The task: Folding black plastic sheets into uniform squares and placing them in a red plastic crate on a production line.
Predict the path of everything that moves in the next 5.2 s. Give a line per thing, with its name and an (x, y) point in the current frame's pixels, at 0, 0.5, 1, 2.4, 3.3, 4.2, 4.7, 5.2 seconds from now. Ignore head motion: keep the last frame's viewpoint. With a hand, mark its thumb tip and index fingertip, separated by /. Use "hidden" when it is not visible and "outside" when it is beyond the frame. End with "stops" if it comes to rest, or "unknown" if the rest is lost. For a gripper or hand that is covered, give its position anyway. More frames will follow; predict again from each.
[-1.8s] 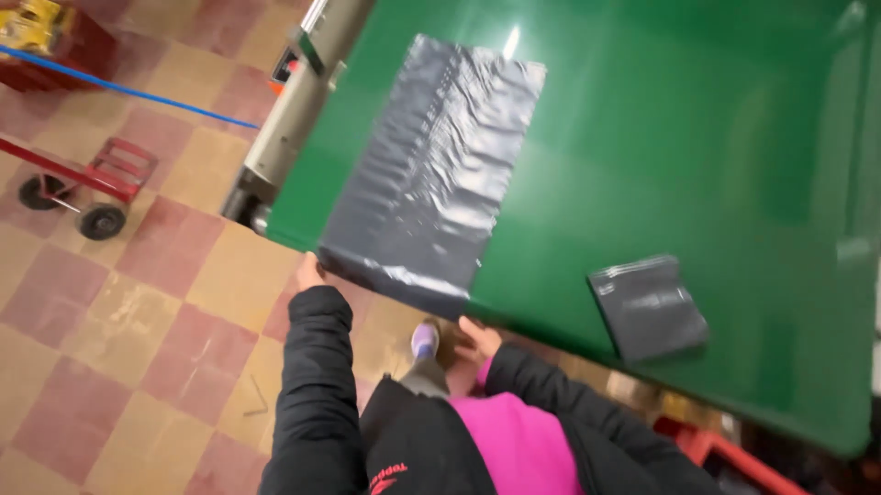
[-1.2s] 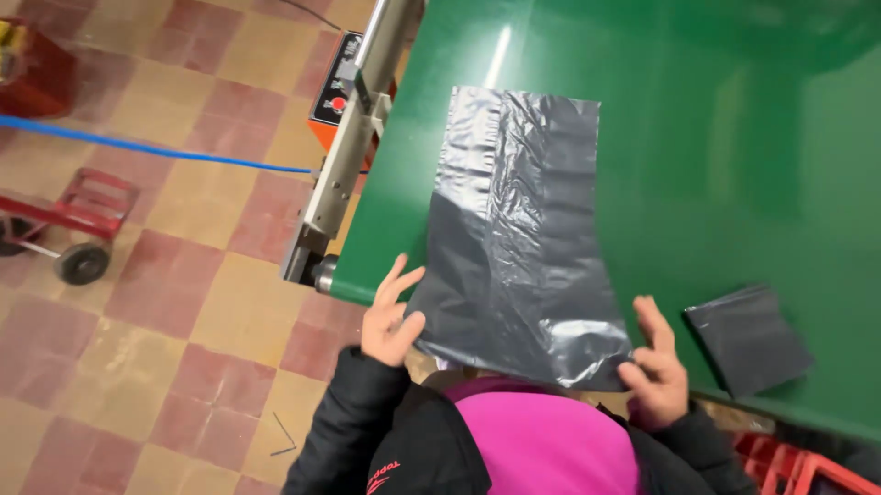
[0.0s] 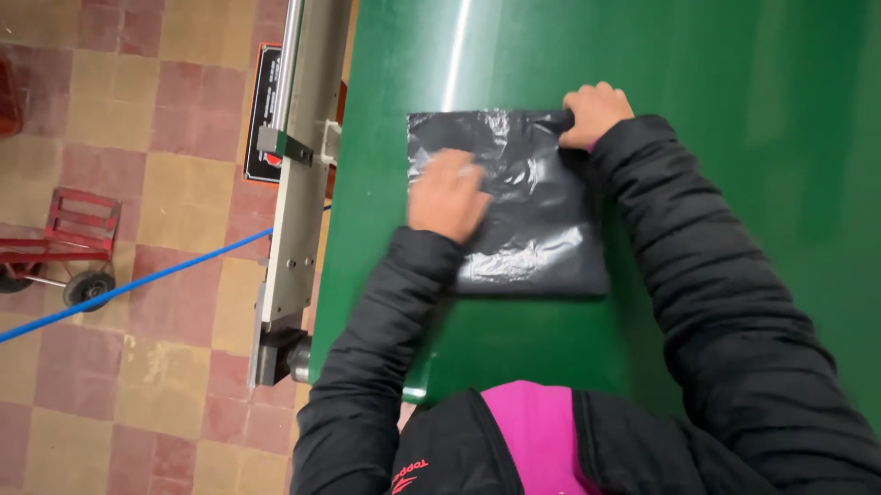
black plastic sheet: (507, 203) (515, 252) (533, 285) (804, 396) outside outside outside outside
left hand: (485, 196)/(477, 169) (380, 207)/(437, 210) (457, 316)/(457, 305) (761, 344)/(748, 330) (810, 426)/(837, 421) (797, 467)/(820, 458) (728, 463)/(747, 445) (717, 448)/(766, 423)
right hand: (563, 135)/(572, 110) (595, 288)/(592, 283) (561, 328)/(559, 312) (797, 398)/(849, 407) (848, 472)/outside outside (816, 460)/(842, 438) (826, 457)/(790, 423)

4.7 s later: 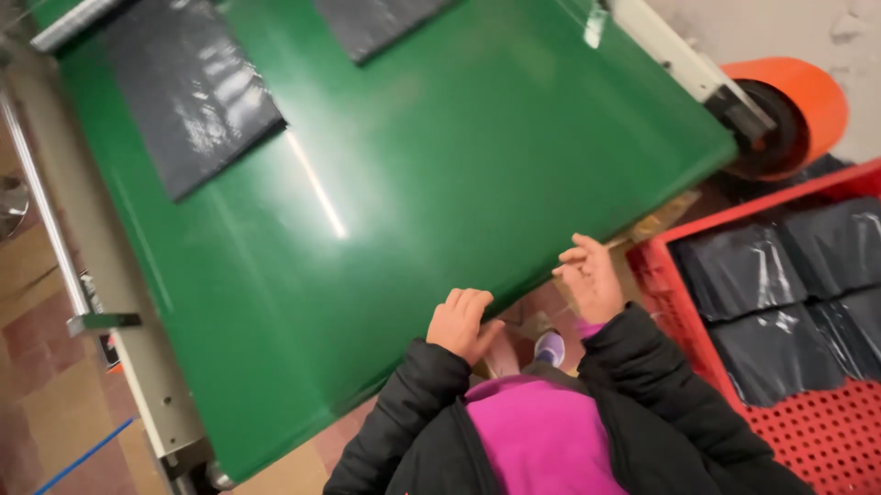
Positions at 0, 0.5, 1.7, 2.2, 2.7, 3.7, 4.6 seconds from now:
black plastic sheet: (379, 21) (379, 21) (465, 154) (461, 147) (465, 171) (494, 194) (484, 202)
left hand: (498, 325)/(489, 300) (509, 321)/(506, 272) (388, 148)/(383, 151) (436, 164)/(416, 142) (372, 203)/(400, 206) (451, 181)/(462, 199) (360, 325)/(348, 320)
right hand: (569, 270)/(575, 240) (626, 263)/(607, 259) (506, 91)/(516, 70) (488, 105)/(488, 89) (536, 172)/(522, 167) (526, 224)/(511, 214) (450, 243)/(448, 193)

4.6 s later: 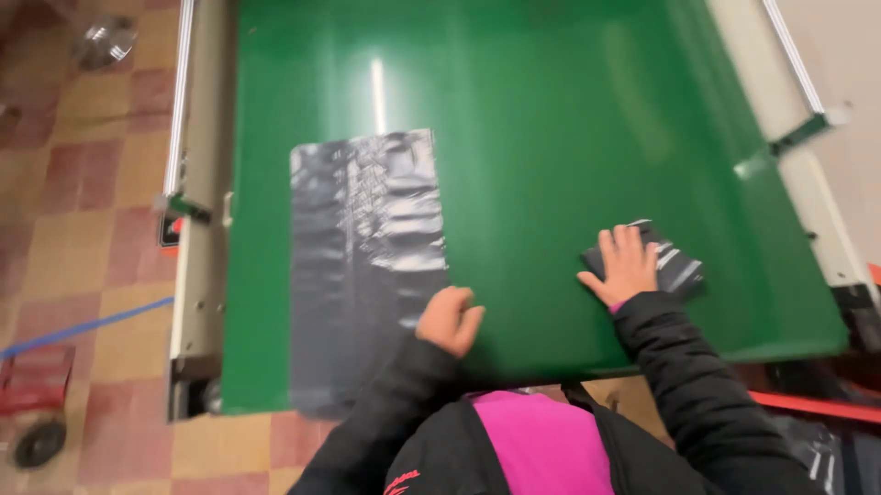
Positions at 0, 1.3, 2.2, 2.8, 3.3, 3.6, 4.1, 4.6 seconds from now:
black plastic sheet: (647, 263) (623, 259) (623, 259) (623, 259) (623, 259) (623, 259) (623, 259) hidden
black plastic sheet: (368, 268) (393, 219) (392, 213) (385, 241) (408, 253) (424, 257) (448, 279) (609, 263)
left hand: (477, 312)/(468, 301) (262, 203)/(287, 195) (379, 208)/(370, 192) (312, 271)/(289, 237) (370, 321)/(368, 312) (375, 230)/(391, 251) (420, 258)/(408, 251) (596, 238)/(581, 227)
right hand: (580, 278)/(604, 234) (503, 177)/(457, 184) (418, 156)/(418, 143) (425, 267)/(418, 262) (378, 316)/(367, 297) (433, 284)/(427, 266) (461, 294)/(469, 288) (649, 274)/(688, 267)

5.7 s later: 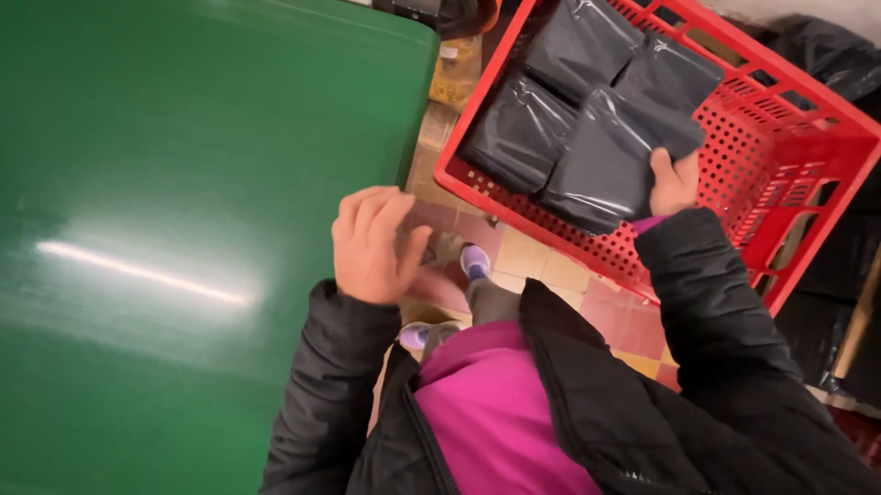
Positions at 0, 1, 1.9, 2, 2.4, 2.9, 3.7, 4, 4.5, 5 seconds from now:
black plastic sheet: (622, 154) (572, 214) stops
black plastic sheet: hidden hidden (184, 210) (199, 211) (160, 303) (249, 199) (217, 224) (249, 238) (251, 247) (292, 231)
left hand: (421, 227)/(406, 199) (309, 379)/(279, 374) (362, 301)/(320, 282) (358, 297)/(345, 287) (260, 399)/(264, 374) (148, 253)/(154, 259) (206, 238)/(213, 214) (220, 316)/(234, 294) (306, 326)/(300, 326) (234, 264)/(248, 275)
right hand: (652, 150)/(656, 119) (363, 258)/(355, 228) (417, 189)/(414, 182) (422, 193)/(438, 204) (408, 188)/(369, 151) (162, 110)/(149, 98) (170, 133)/(158, 135) (300, 189)/(279, 196) (303, 312)/(270, 304) (357, 222)/(353, 225)

